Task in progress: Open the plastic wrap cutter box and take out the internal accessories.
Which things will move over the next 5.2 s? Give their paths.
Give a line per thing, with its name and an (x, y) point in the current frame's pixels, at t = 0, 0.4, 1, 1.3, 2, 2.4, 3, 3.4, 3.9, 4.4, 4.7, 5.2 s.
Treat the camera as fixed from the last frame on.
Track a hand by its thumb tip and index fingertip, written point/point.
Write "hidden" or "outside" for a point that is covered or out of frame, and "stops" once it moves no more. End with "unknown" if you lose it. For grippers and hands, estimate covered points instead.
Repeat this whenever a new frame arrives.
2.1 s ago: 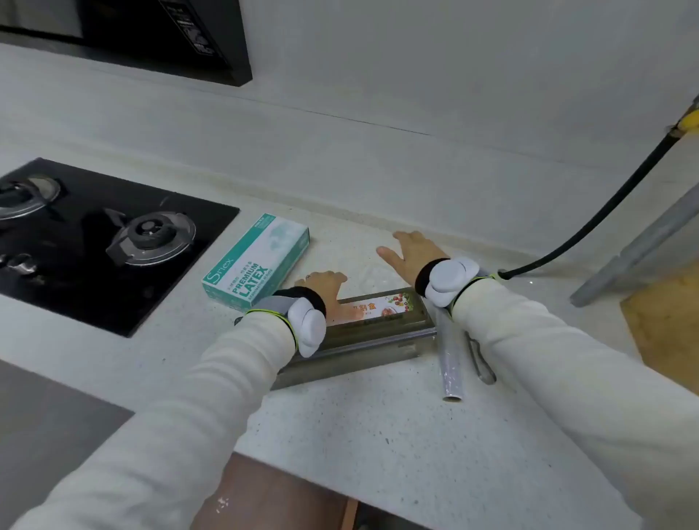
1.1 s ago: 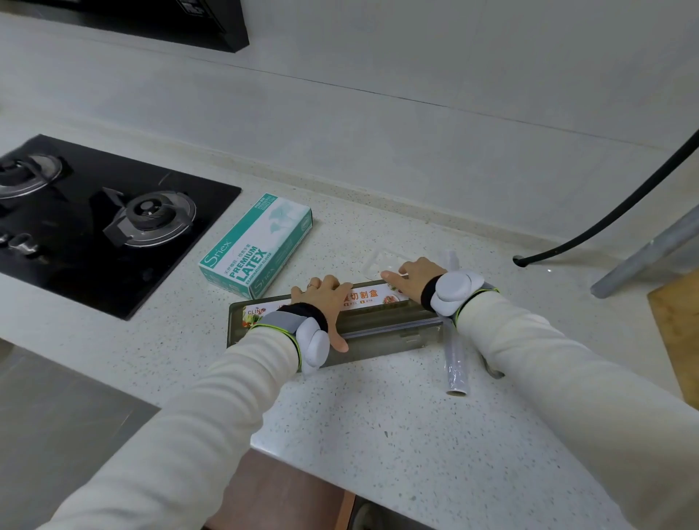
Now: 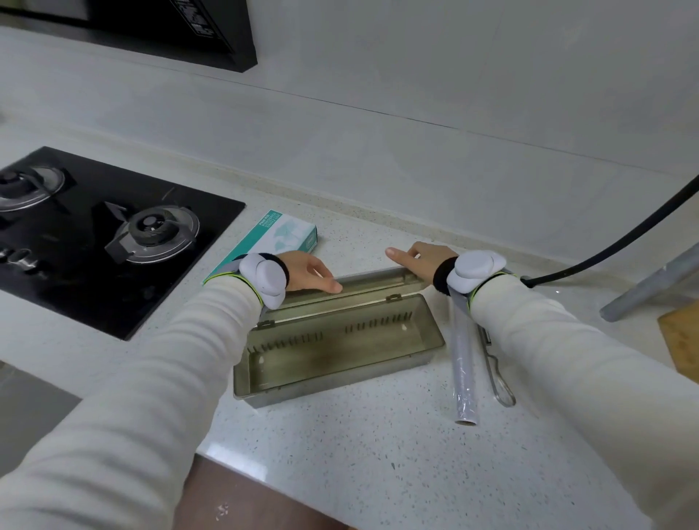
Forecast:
translucent olive cutter box: (336, 337) (328, 322) (327, 323) (327, 326) (323, 325) (328, 321) (312, 322) (311, 324) (312, 323) (332, 326) stops
clear plastic roll bracket: hidden hidden hidden hidden hidden hidden hidden hidden (432, 241) (377, 269) (335, 296) (255, 327)
left hand: (340, 286)/(331, 280) (303, 247)/(280, 261) (293, 253)/(273, 259) (298, 260)/(277, 270) (326, 262)/(308, 250) (393, 253)/(392, 246) (396, 254)/(396, 239) (396, 254)/(397, 241) (399, 258)/(395, 239) (368, 257)/(361, 250) (333, 294)/(318, 292) (262, 334)/(244, 336)
right hand: (388, 250)/(409, 265) (387, 230)/(406, 230) (389, 232)/(406, 233) (389, 241)/(399, 250) (442, 254)/(449, 269) (444, 273)/(442, 277) (418, 283)/(417, 281) (420, 280)/(419, 287) (458, 237)/(454, 236) (404, 245)/(393, 247) (361, 270)/(351, 271) (251, 284)/(265, 302)

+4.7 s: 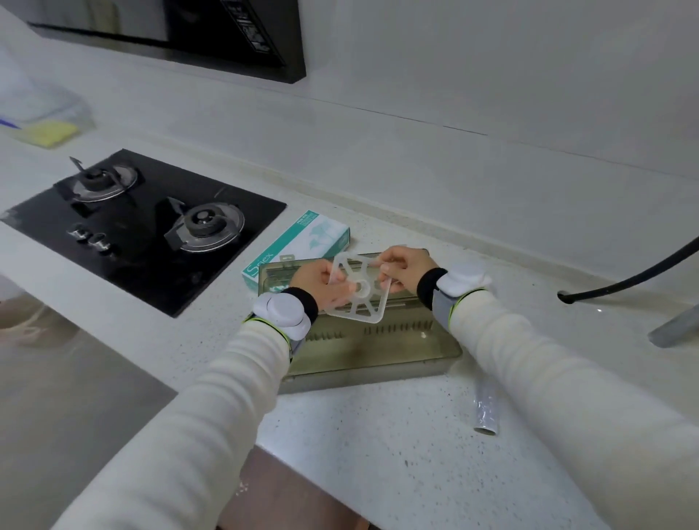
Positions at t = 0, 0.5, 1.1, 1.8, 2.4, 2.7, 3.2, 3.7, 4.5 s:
clear plastic roll bracket: (359, 288) (284, 310) (280, 334) (267, 350) (261, 351) (261, 351) (263, 345) (276, 344) (274, 338)
left hand: (357, 286)/(344, 284) (289, 317)/(273, 316) (292, 303)/(283, 305) (273, 327)/(265, 324) (270, 327)/(259, 329) (270, 328)/(259, 327) (258, 331)/(256, 336) (270, 320)/(262, 329) (269, 342)/(262, 335)
right hand: (386, 267)/(377, 267) (283, 271)/(295, 290) (279, 296)/(284, 296) (262, 317)/(267, 310) (260, 325)/(263, 322) (260, 324)/(263, 323) (311, 314)/(309, 304) (329, 319)/(331, 324) (330, 323)/(332, 325)

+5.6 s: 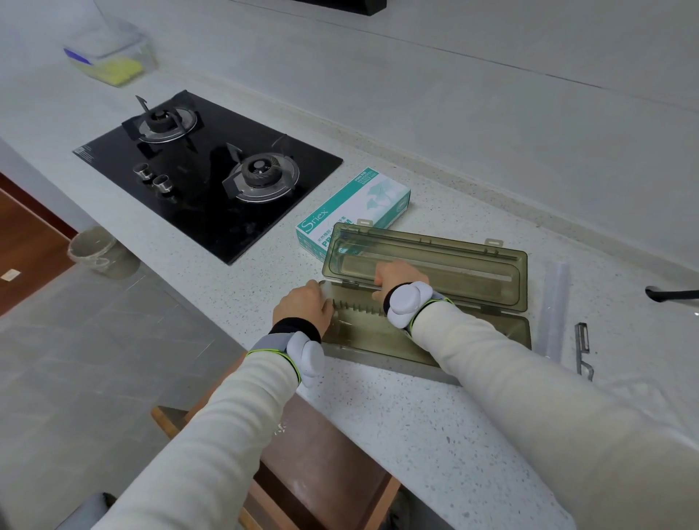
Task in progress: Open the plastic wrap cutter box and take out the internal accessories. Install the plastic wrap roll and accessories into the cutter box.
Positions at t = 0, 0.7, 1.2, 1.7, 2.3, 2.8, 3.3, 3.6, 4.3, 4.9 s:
clear plastic roll bracket: (327, 297) (324, 308) (323, 309) (322, 311) (325, 313) stops
plastic wrap roll: (552, 317) (552, 317) (552, 317) (552, 317) (552, 317) (552, 317) (552, 317) (560, 343) (581, 306) (523, 291)
left hand: (326, 294)/(313, 297) (319, 304)/(311, 312) (319, 307)/(311, 312) (317, 308)/(308, 314) (321, 305)/(311, 309) (386, 289)/(358, 255) (485, 297)/(486, 290) (503, 291)/(512, 296) (516, 298)/(523, 302) (503, 283)/(497, 291)
right hand: (380, 290)/(382, 286) (379, 291)/(380, 283) (380, 291)/(382, 289) (378, 292)/(381, 282) (409, 291)/(404, 284) (445, 289)/(440, 275) (557, 320)/(582, 323) (538, 338)/(560, 357) (553, 302)/(571, 319) (495, 282)/(507, 294)

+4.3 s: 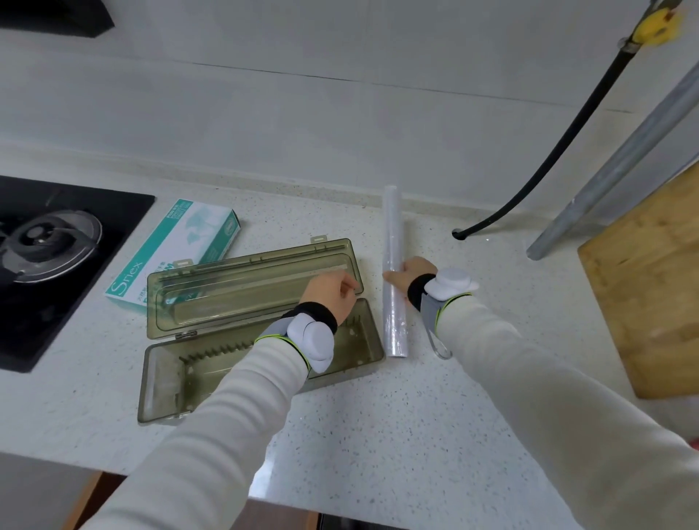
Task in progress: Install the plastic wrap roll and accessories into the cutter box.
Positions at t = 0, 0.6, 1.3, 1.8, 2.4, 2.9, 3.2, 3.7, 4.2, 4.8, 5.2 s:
clear plastic roll bracket: (166, 382) (166, 382) (166, 382) (166, 382) (166, 382) (166, 382) (166, 382) (148, 394) (148, 394) (153, 392) (148, 396)
plastic wrap roll: (394, 273) (329, 287) (242, 312) (254, 328) (256, 341) (263, 357) (260, 354) (246, 361) stops
left hand: (345, 285)/(355, 285) (318, 282)/(323, 288) (249, 309)/(260, 315) (264, 324)/(262, 295) (254, 328)/(257, 325) (213, 316)/(211, 317) (143, 331)/(141, 325) (148, 357)/(145, 355) (151, 356)/(148, 355) (152, 358)/(153, 375) (155, 358)/(149, 381)
right hand: (382, 274)/(398, 284) (318, 281)/(330, 288) (269, 322)/(272, 294) (280, 337)/(279, 308) (280, 345)/(279, 315) (282, 352)/(285, 331) (284, 352)/(286, 326) (266, 359)/(272, 338) (264, 361)/(268, 340) stops

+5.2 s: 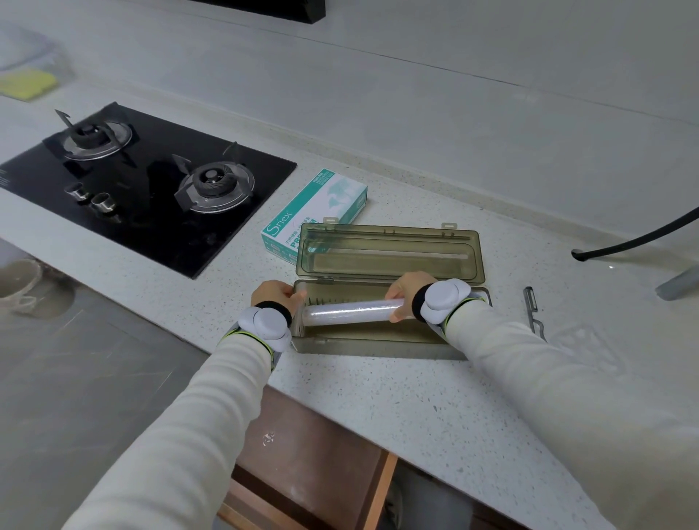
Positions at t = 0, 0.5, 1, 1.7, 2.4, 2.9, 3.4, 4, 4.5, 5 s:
clear plastic roll bracket: (591, 350) (591, 350) (591, 350) (591, 350) (591, 350) (591, 350) (587, 347) (583, 345) (578, 344) (589, 306)
left hand: (302, 289)/(295, 307) (299, 292)/(294, 306) (380, 294)/(376, 275) (384, 317)/(383, 290) (408, 321)/(401, 289) (443, 317)/(440, 295) (437, 318)/(440, 309) stops
right hand: (389, 318)/(387, 303) (389, 318)/(387, 304) (390, 320)/(390, 308) (394, 324)/(393, 297) (443, 322)/(439, 304) (446, 315)/(445, 305) (513, 274)/(514, 276) (557, 349)/(606, 341) (569, 347)/(605, 342) (572, 309)/(595, 305)

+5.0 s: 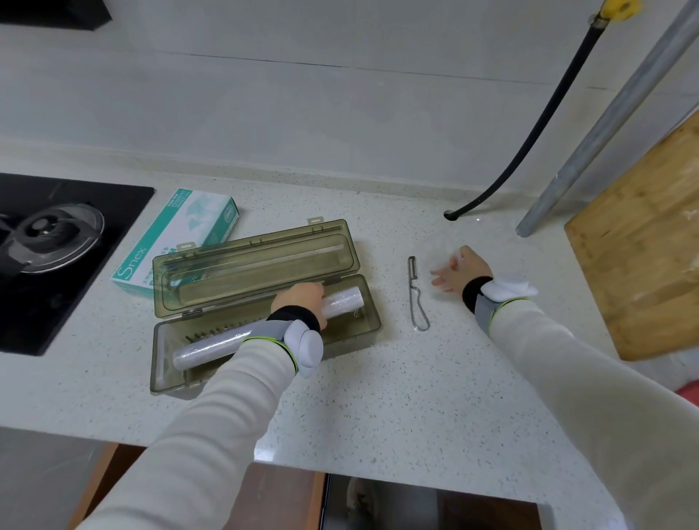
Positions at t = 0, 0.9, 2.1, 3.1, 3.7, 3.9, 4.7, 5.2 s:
clear plastic roll bracket: (446, 268) (365, 278) (368, 298) (363, 302) (364, 303) (362, 303) (362, 303) (356, 303)
left hand: (319, 318)/(321, 303) (317, 312)/(319, 289) (319, 320)/(322, 301) (331, 323)/(328, 300) (352, 314)/(349, 294) (351, 314)/(349, 293) (352, 311)/(353, 290) (349, 316)/(350, 291)
right hand: (440, 272)/(454, 264) (370, 277)/(360, 269) (362, 262)/(366, 286) (350, 275)/(368, 294) (349, 276)/(362, 289) (348, 277)/(359, 291) (350, 277)/(355, 290) (345, 276)/(351, 285)

